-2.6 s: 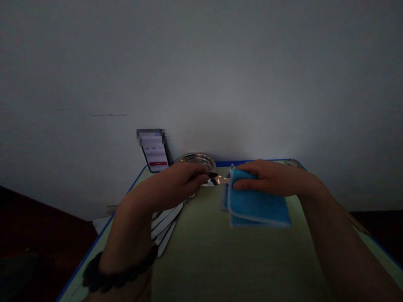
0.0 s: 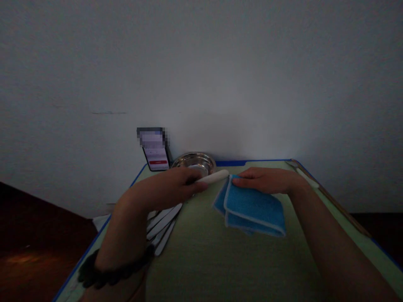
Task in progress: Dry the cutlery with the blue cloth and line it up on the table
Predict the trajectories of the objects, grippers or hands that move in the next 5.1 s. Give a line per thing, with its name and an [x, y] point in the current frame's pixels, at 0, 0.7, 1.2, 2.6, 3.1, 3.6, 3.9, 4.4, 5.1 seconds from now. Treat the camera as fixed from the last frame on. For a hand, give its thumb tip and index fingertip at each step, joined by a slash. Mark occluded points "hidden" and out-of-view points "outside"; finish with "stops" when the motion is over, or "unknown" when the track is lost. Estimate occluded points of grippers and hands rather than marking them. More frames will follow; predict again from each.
blue cloth: [250, 207] [244, 233] stops
white-handled fork: [203, 181] [213, 192] [264, 182] [297, 175] [297, 173] [299, 173] [298, 171] [298, 171] [299, 175]
left hand: [209, 186]/[201, 194] [221, 198]/[208, 206] [248, 194]/[245, 172] [266, 204]/[267, 205] [266, 204]/[266, 206] [266, 204]/[267, 205] [266, 204]/[267, 205] [266, 204]/[266, 205] [252, 198]/[253, 195]
right hand: [233, 184]/[242, 197] [250, 196]/[245, 176] [276, 191]/[268, 190] [300, 179]/[296, 172] [300, 176]/[297, 171] [303, 176]/[300, 170] [303, 176]/[300, 170] [303, 176]/[301, 169] [262, 200]/[256, 189]

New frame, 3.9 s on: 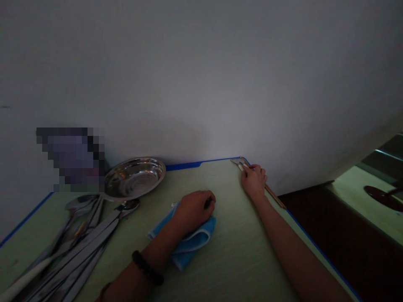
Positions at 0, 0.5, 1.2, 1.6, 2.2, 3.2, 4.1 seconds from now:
blue cloth: [187, 237] [187, 237] [187, 237] [153, 239] [154, 237] [154, 237] [206, 198]
white-handled fork: [54, 257] [54, 257] [54, 257] [54, 257] [54, 257] [54, 257] [158, 247]
left hand: [212, 203]/[214, 204] [212, 203]/[214, 203] [193, 201]/[197, 197] [106, 231]/[94, 237] [94, 244]/[97, 236] [60, 239]/[62, 242] [176, 237]/[165, 218]
right hand: [244, 172]/[243, 167] [245, 172]/[244, 166] [206, 200]/[202, 190] [161, 237]/[159, 216] [161, 227]/[161, 212] [161, 229]/[159, 214] [217, 194]/[214, 187]

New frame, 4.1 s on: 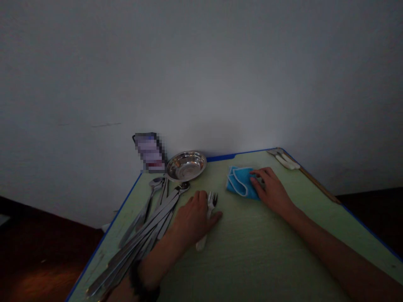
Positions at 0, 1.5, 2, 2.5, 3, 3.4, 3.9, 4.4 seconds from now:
blue cloth: [244, 183] [239, 190] [234, 191] [230, 199] [234, 202] [233, 203] [239, 198] [238, 190]
white-handled fork: [207, 216] [222, 200] [221, 199] [227, 205] [230, 204] [230, 204] [229, 203] [221, 198]
left hand: [221, 209]/[211, 195] [222, 201]/[223, 205] [221, 202]/[226, 210] [228, 211]/[224, 223] [227, 209]/[221, 227] [227, 210]/[222, 227] [227, 209]/[223, 226] [220, 204]/[215, 217]
right hand: [255, 179]/[251, 173] [255, 178]/[243, 177] [253, 179]/[242, 185] [237, 201]/[234, 188] [240, 186]/[240, 198] [238, 201]/[235, 191] [260, 172]/[240, 186] [255, 182]/[253, 167]

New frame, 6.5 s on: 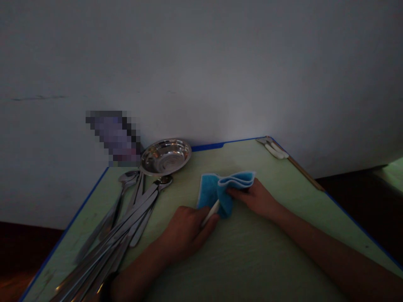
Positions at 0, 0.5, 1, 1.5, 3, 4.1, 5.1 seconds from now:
blue cloth: [222, 191] [225, 191] [228, 197] [229, 191] [224, 204] stops
left hand: [217, 218]/[209, 229] [214, 211]/[207, 230] [217, 226]/[210, 231] [213, 210]/[209, 222] [210, 210]/[203, 219] [211, 210]/[205, 223] [212, 209]/[205, 225]
right hand: [226, 192]/[222, 188] [232, 193]/[225, 182] [232, 206]/[227, 193] [231, 193]/[228, 199] [227, 208]/[222, 200] [228, 204]/[222, 202] [230, 201]/[224, 202]

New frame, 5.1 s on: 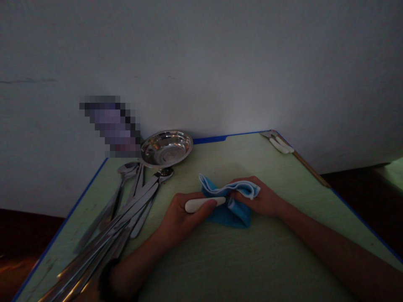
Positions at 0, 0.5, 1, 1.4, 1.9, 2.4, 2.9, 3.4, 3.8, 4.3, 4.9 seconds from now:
blue cloth: [229, 200] [232, 199] [233, 193] [232, 192] [230, 186] [232, 181] [240, 176] [233, 180] [231, 193] [236, 196] [220, 175]
white-handled fork: [218, 201] [219, 199] [210, 191] [211, 193] [216, 185] [210, 180] [210, 181] [211, 181] [220, 188] [220, 190] [211, 182]
left hand: [215, 203]/[207, 219] [214, 199]/[211, 204] [196, 181]/[195, 202] [200, 185]/[197, 207] [206, 191]/[207, 206] [207, 190]/[212, 200] [209, 191]/[213, 200] [213, 196]/[212, 212] [220, 203]/[215, 214] [219, 205]/[217, 216] [212, 193]/[211, 207]
right hand: [233, 195]/[226, 196] [234, 192]/[230, 196] [252, 193]/[244, 189] [248, 192]/[238, 185] [246, 166]/[237, 170] [255, 154]/[239, 163] [261, 154]/[243, 155] [244, 178]/[234, 163] [231, 186]/[230, 172] [231, 186]/[229, 181] [222, 166]/[224, 164]

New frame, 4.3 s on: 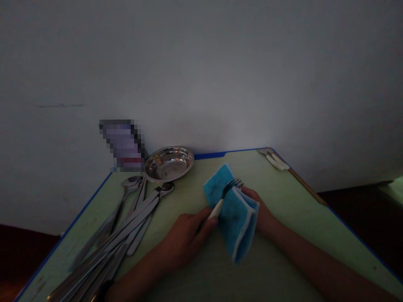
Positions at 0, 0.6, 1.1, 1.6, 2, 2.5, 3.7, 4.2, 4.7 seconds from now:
blue cloth: [233, 211] [219, 190] [205, 186] [214, 179] [215, 176] [212, 179] [212, 184] hidden hidden
white-handled fork: [219, 206] [210, 198] [208, 201] [205, 205] [206, 200] [205, 205] [206, 204] [203, 193] [205, 193]
left hand: [217, 220]/[215, 232] [210, 208]/[210, 223] [203, 205]/[205, 221] [209, 207]/[208, 222] [207, 206]/[203, 226] [212, 213]/[209, 225] [210, 214]/[210, 224] [204, 207]/[204, 223] [205, 210]/[208, 219]
right hand: [228, 202]/[227, 196] [221, 182]/[223, 180] [211, 186]/[207, 185] [222, 173]/[215, 178] [227, 167]/[217, 170] [218, 175]/[212, 177] [216, 177]/[212, 178] unknown

